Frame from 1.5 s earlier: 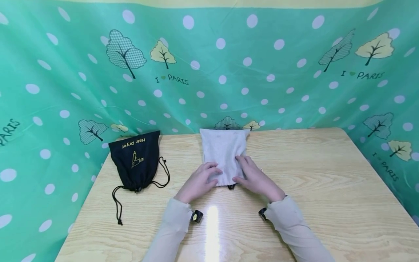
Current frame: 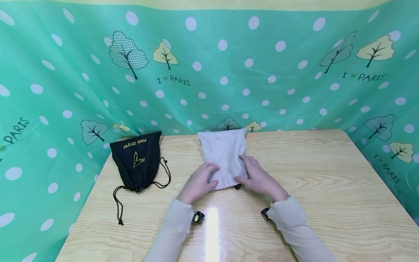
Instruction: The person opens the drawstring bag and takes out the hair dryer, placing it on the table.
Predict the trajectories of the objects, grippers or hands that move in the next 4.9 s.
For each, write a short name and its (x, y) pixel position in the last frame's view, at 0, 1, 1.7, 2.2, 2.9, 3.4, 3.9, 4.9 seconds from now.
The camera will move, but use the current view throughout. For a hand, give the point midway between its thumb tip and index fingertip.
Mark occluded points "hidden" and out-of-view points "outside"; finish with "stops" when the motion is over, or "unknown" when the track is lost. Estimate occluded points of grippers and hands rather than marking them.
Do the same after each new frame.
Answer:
left hand: (217, 175) (221, 177) (222, 178) (219, 177) (221, 182) (224, 182) (219, 178) (221, 183)
right hand: (236, 167) (236, 167) (238, 167) (237, 167) (238, 164) (240, 162) (239, 162) (241, 158)

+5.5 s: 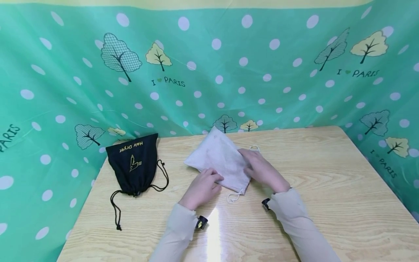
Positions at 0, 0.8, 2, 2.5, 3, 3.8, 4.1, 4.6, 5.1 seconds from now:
dark hair dryer: hidden (256, 171) (257, 166) (259, 163) (261, 162) stops
left hand: (220, 183) (206, 168) (189, 160) (187, 162) stops
right hand: (240, 160) (257, 167) (250, 167) (254, 166) (256, 162) (257, 160) stops

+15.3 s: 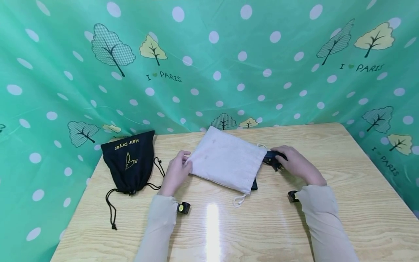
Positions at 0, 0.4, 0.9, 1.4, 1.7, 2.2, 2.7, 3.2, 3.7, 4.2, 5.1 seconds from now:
light grey drawstring bag: (227, 159) (227, 159) (225, 160) (227, 159) (227, 160) (224, 168) stops
dark hair dryer: (270, 160) (269, 160) (262, 169) stops
left hand: (188, 158) (191, 158) (187, 158) (190, 158) (192, 157) (193, 157) (192, 159) (189, 161) (188, 165) (188, 168) (201, 162)
right hand: (272, 154) (269, 155) (275, 155) (270, 154) (265, 156) (261, 155) (260, 155) (265, 155) (268, 156) (269, 157) (264, 157)

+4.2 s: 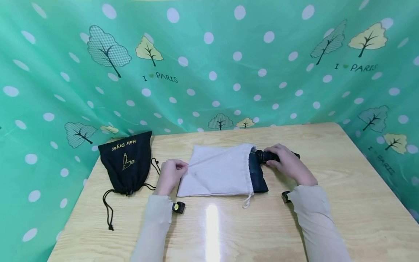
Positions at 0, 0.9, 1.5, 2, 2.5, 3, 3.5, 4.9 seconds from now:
dark hair dryer: (257, 170) (258, 170) (259, 170) (261, 169) (261, 168) (264, 168) (264, 167) (270, 161)
left hand: (185, 168) (197, 162) (198, 166) (198, 166) (198, 166) (198, 166) (207, 167) (213, 177)
right hand: (265, 157) (260, 157) (263, 158) (267, 160) (270, 163) (275, 163) (274, 161) (290, 160)

